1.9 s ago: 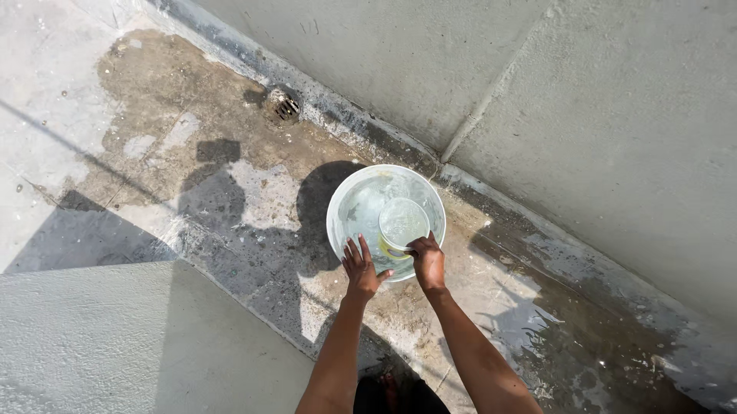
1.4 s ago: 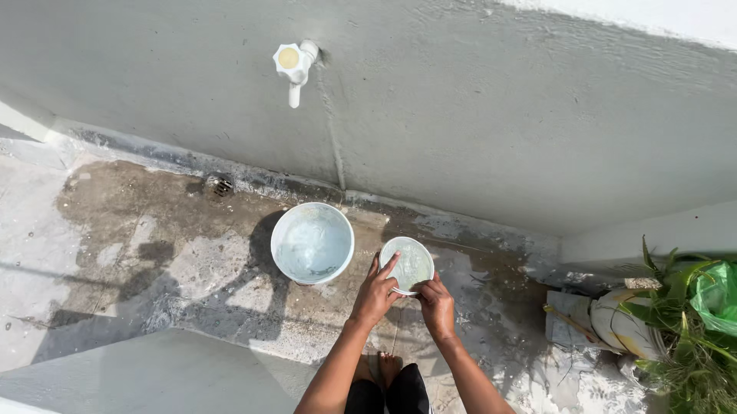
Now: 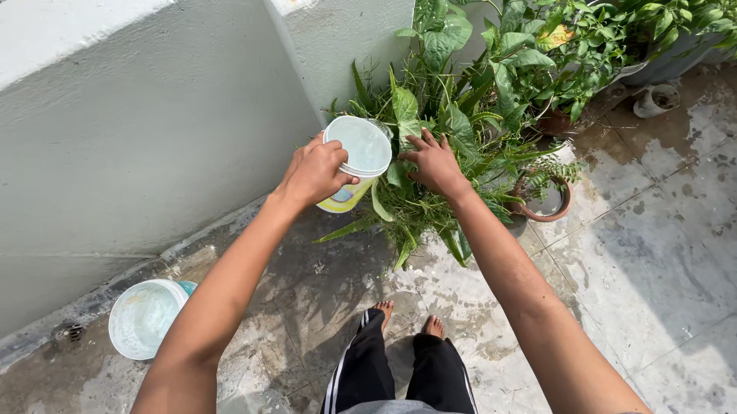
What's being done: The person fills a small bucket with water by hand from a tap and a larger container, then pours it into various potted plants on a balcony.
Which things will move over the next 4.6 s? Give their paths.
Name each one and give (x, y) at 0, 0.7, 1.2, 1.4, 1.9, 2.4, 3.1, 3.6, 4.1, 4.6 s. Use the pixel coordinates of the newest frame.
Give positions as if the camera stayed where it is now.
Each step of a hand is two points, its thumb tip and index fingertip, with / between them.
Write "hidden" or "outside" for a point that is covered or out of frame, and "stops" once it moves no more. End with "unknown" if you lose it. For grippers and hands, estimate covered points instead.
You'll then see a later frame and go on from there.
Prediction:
small white bucket with yellow label: (351, 161) (379, 127) (391, 134) (398, 140) (413, 144) (411, 147) (407, 154) (398, 157) (388, 154) (386, 141)
left hand: (356, 179)/(339, 165) (389, 134)/(369, 122) (402, 142)/(383, 132) (408, 152)/(389, 139) (427, 153)/(408, 138) (425, 153)/(406, 138) (420, 151)/(405, 136) (412, 150)/(399, 134) (407, 144)/(399, 133) (417, 141)/(410, 126)
right hand: (405, 178)/(398, 155) (450, 132)/(439, 120) (448, 132)/(437, 115) (448, 134)/(436, 119) (459, 140)/(448, 127) (465, 138)/(454, 138) (459, 141)/(447, 143) (449, 144)/(438, 146) (454, 144)/(432, 146) (457, 140)/(432, 123)

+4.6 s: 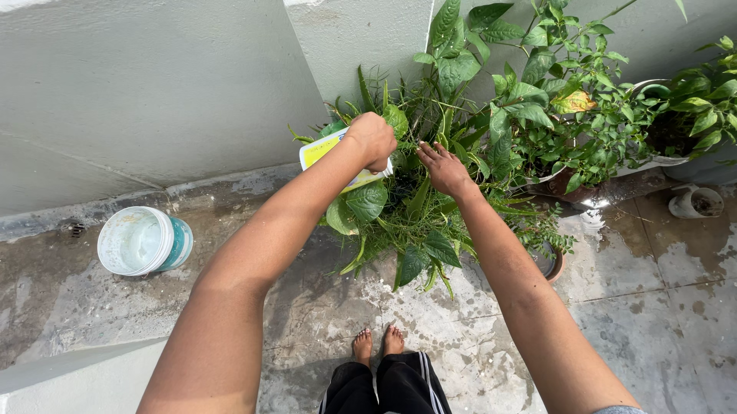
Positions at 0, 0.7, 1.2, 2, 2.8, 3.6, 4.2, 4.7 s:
small white bucket with yellow label: (343, 161) (348, 140) (343, 141) (367, 156) (328, 191) (283, 243) (295, 239) (323, 239)
left hand: (373, 169)/(372, 152) (384, 153)/(384, 137) (378, 148)/(373, 133) (381, 177)/(368, 174) (322, 230)/(297, 214) (302, 261)/(273, 262) (316, 270)/(293, 266) (321, 257)/(301, 252)
right hand: (437, 174)/(418, 150) (452, 169)/(431, 146) (450, 171)/(428, 150) (400, 182)/(372, 144) (336, 199)/(332, 189) (288, 236)/(299, 233) (303, 250)/(303, 242) (336, 256)/(329, 257)

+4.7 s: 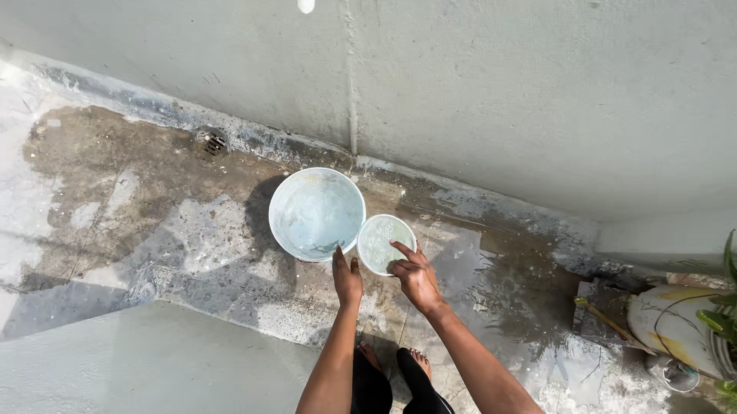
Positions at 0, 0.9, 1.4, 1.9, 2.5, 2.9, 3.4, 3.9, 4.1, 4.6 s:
small white bucket with yellow label: (386, 245) outside outside outside outside outside outside outside outside (695, 389)
left hand: (356, 259)/(332, 245) (532, 412)/(540, 399) outside outside outside outside outside outside/(689, 401) (668, 398)/(681, 385) (666, 380)/(675, 350)
right hand: (398, 271)/(389, 270) outside outside outside outside outside outside outside outside outside/(686, 412)

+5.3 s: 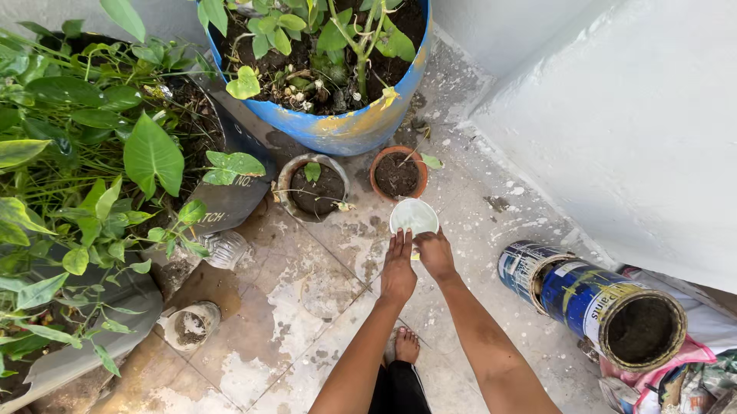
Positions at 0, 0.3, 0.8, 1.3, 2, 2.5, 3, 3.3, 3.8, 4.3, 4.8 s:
small white bucket with yellow label: (413, 225) (409, 221) (418, 223) (430, 218) (420, 225) (421, 267) (429, 227) (439, 209) (439, 144) (439, 72) (399, 35)
left hand: (401, 268)/(407, 231) (396, 264)/(401, 228) (399, 271)/(402, 234) (404, 271)/(408, 233) (378, 270)/(375, 234) (381, 270)/(374, 236) (393, 258)/(389, 219) (400, 227)/(400, 189) (419, 179)/(423, 140) (421, 119)/(419, 79) (403, 75)/(401, 35)
right hand: (419, 248)/(415, 242) (413, 241)/(409, 234) (419, 243)/(415, 233) (429, 236)/(428, 227) (430, 252)/(420, 251) (437, 298)/(427, 295) (439, 257)/(436, 250) (443, 228)/(443, 217) (439, 142)/(444, 130) (443, 55)/(449, 46) (406, 14)/(412, 7)

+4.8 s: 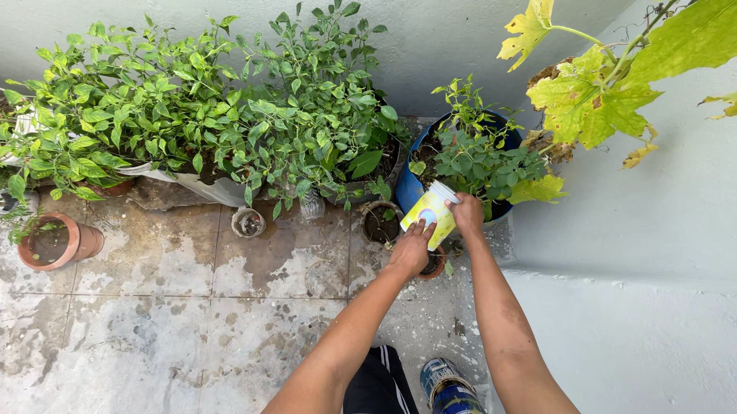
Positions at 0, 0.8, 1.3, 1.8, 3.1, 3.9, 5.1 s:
small white bucket with yellow label: (432, 214) (419, 159) (382, 161) (357, 134) (306, 124) (231, 139) (140, 147)
left hand: (416, 249)/(433, 220) (406, 199)/(406, 170) (367, 189)/(354, 165) (352, 162)/(338, 139) (297, 155)/(278, 134) (237, 172)/(205, 161) (156, 158)/(133, 159)
right hand: (445, 201)/(452, 197) (422, 170)/(423, 160) (388, 165)/(386, 156) (345, 122)/(346, 115) (287, 108)/(289, 102) (242, 139)/(233, 133) (157, 146)/(141, 138)

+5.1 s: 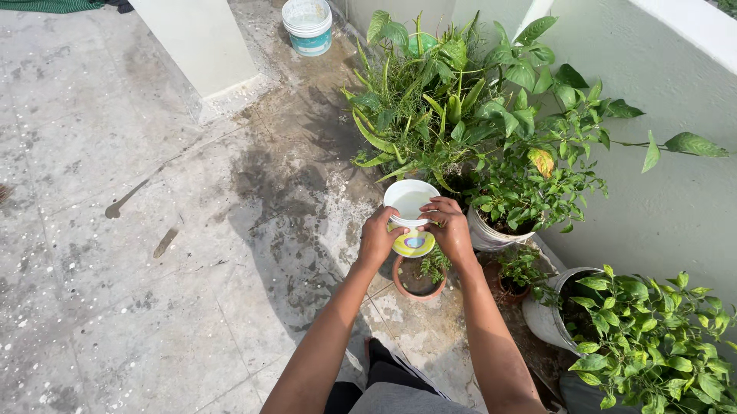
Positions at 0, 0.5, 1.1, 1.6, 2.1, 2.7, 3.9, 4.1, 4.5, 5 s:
small white bucket with yellow label: (411, 216) (408, 197) (410, 199) (418, 209) (433, 221) (417, 224) (423, 256) (429, 255) (413, 219) (364, 121)
left hand: (408, 233)/(397, 216) (404, 216)/(393, 204) (406, 215)/(397, 202) (415, 226)/(406, 212) (418, 234)/(413, 203) (396, 250)/(394, 229) (401, 261)/(411, 243) (412, 260)/(413, 233) (403, 240)/(402, 216) (358, 141)/(353, 131)
right hand: (421, 230)/(421, 215) (417, 224)/(436, 186) (417, 228)/(441, 192) (426, 232)/(435, 207) (435, 233)/(443, 221) (417, 236)/(422, 232) (416, 268)/(418, 265) (419, 269)/(423, 265) (409, 238)/(411, 232) (368, 138)/(369, 131)

